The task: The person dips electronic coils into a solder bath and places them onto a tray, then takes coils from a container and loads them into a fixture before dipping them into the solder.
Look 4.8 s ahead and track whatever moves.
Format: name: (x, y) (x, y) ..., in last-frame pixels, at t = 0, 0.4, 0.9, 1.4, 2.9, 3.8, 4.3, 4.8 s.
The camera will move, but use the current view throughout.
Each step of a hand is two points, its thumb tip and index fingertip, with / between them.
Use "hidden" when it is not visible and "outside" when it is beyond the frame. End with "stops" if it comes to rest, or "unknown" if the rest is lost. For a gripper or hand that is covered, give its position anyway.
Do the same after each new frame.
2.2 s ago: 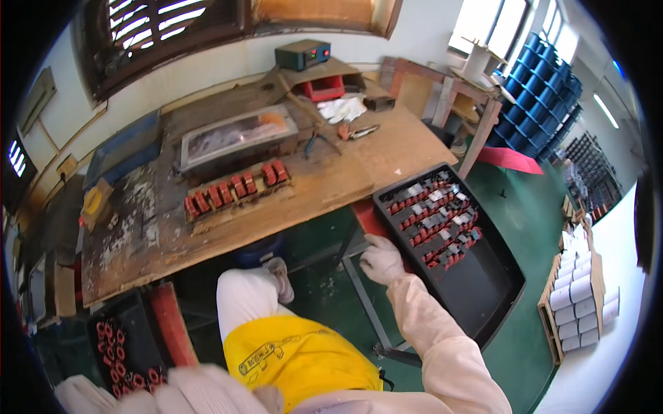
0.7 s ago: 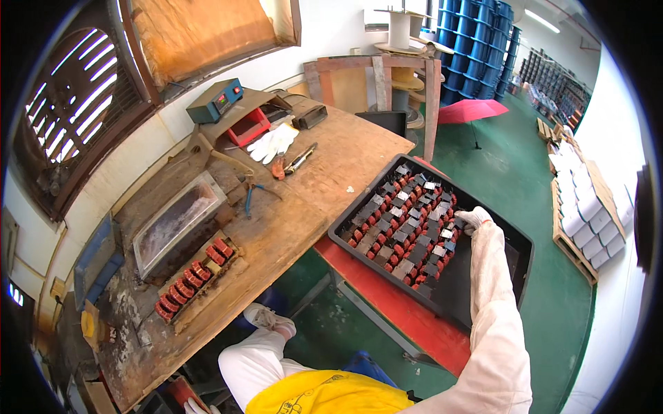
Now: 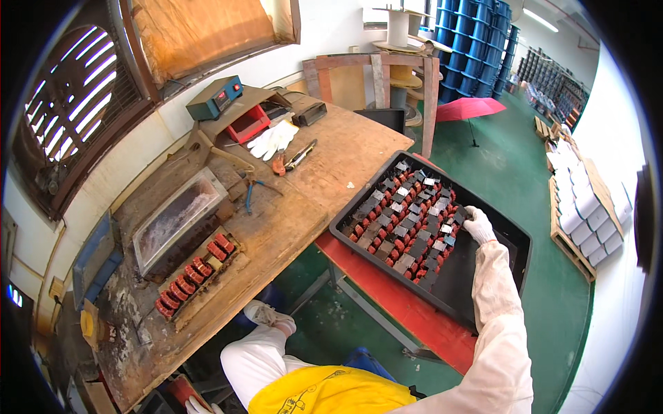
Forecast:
pair of red toroidal coils: (221, 247) (221, 247) (221, 247) (222, 246) (193, 195) (202, 195) (199, 196) (201, 185)
left hand: (213, 405)/(189, 398) (212, 406)/(190, 401) (213, 394)/(190, 390) (211, 386)/(190, 382) unknown
right hand: (463, 222)/(462, 211) (468, 220)/(462, 206) (396, 193)/(392, 187) (227, 243)/(239, 216) (191, 195)/(218, 178) (203, 195)/(225, 180) (199, 197)/(222, 181) (200, 179)/(223, 173)

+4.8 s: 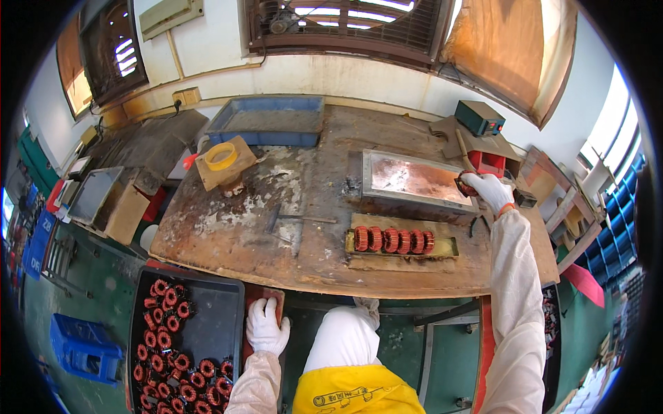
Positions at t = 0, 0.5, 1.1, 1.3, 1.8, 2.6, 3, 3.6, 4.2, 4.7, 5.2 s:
pair of red toroidal coils: (466, 184) (502, 217) (507, 266) (510, 268) (511, 269) (529, 272) (562, 343) (556, 347) (543, 349) (548, 351) (548, 351)
left hand: (285, 321)/(273, 301) (279, 320)/(269, 299) (274, 320)/(264, 299) (273, 320)/(264, 299) (272, 319)/(264, 299) (263, 317)/(255, 295) (256, 311)/(251, 291) (255, 311)/(251, 290) (252, 310)/(248, 290) (255, 309)/(251, 289) (271, 317)/(263, 296)
right hand: (467, 178)/(475, 189) (509, 206)/(506, 214) (512, 258)/(507, 265) (518, 262)/(512, 267) (518, 264)/(519, 255) (530, 273)/(544, 267) (559, 341)/(573, 338) (548, 350)/(566, 342) (546, 358)/(546, 354) (553, 364)/(550, 356) (568, 334)/(569, 329)

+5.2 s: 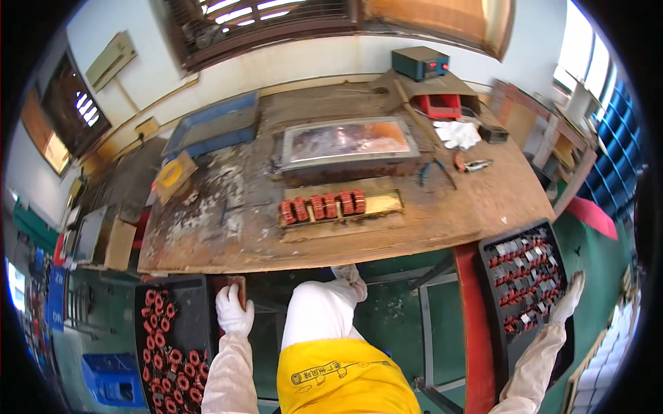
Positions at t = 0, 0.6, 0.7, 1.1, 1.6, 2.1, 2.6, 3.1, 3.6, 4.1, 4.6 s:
pair of red toroidal coils: (352, 202) (352, 202) (356, 201) (354, 201) (383, 198) (390, 197) (389, 192) (392, 180) (396, 133) (392, 138) (392, 138)
right hand: (578, 278)/(579, 271) (365, 211)/(359, 184) (361, 213)/(352, 184) (362, 213)/(352, 187) (389, 209)/(380, 183) (402, 182)/(407, 168) (385, 195)/(405, 178) (389, 181)/(406, 168) (392, 128)/(410, 123) (389, 132)/(407, 127) (389, 134)/(408, 128)

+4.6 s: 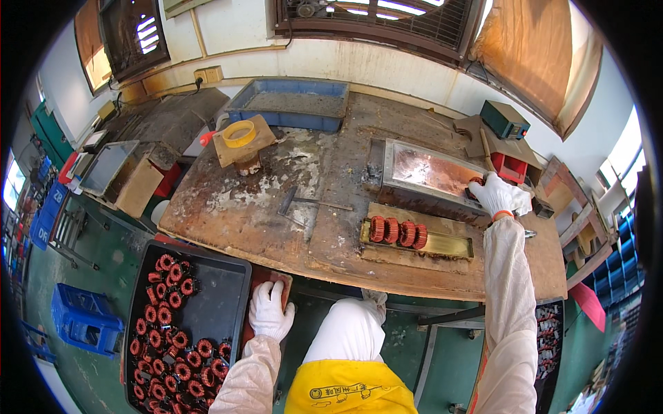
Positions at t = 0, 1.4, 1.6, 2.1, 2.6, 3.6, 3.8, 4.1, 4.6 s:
pair of red toroidal coils: (476, 187) (521, 263) (520, 271) (518, 278) (520, 279) (544, 291) (556, 337) (527, 405) (505, 400)
left hand: (290, 306)/(279, 283) (283, 304)/(275, 282) (281, 304)/(274, 282) (279, 304)/(272, 282) (279, 303)/(272, 281) (278, 303)/(272, 280) (274, 300)/(268, 277) stops
right hand: (473, 183)/(487, 182) (528, 254)/(521, 257) (529, 262)/(521, 264) (528, 276)/(524, 271) (528, 272)/(532, 268) (548, 288)/(561, 285) (560, 336)/(573, 331) (529, 402)/(545, 397) (514, 397)/(515, 391)

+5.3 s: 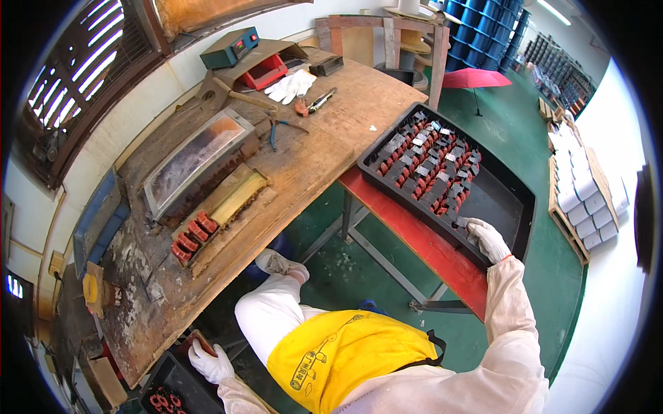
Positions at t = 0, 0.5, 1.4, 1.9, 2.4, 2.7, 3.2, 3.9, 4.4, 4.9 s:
right hand: (471, 227)/(464, 219) (475, 237)/(465, 222) (473, 226)/(465, 221) (471, 227)/(463, 220) (473, 230)/(465, 222) (475, 219)/(468, 212) (467, 192)/(468, 186) (478, 184)/(474, 176) (470, 165)/(475, 172) (465, 166)/(477, 171)

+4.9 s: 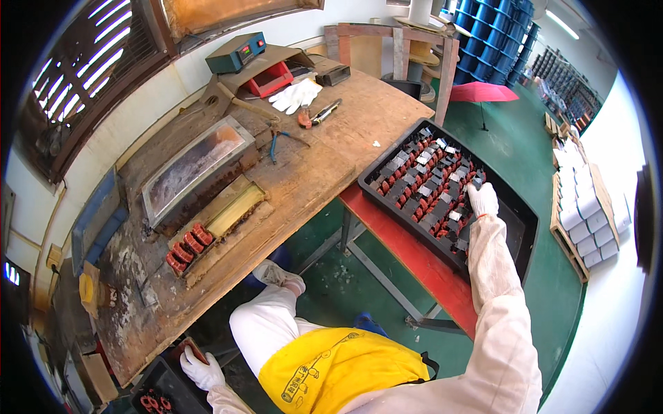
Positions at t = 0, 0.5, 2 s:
right hand: (469, 184)/(481, 190) (483, 190)/(476, 197) (444, 188)/(437, 181)

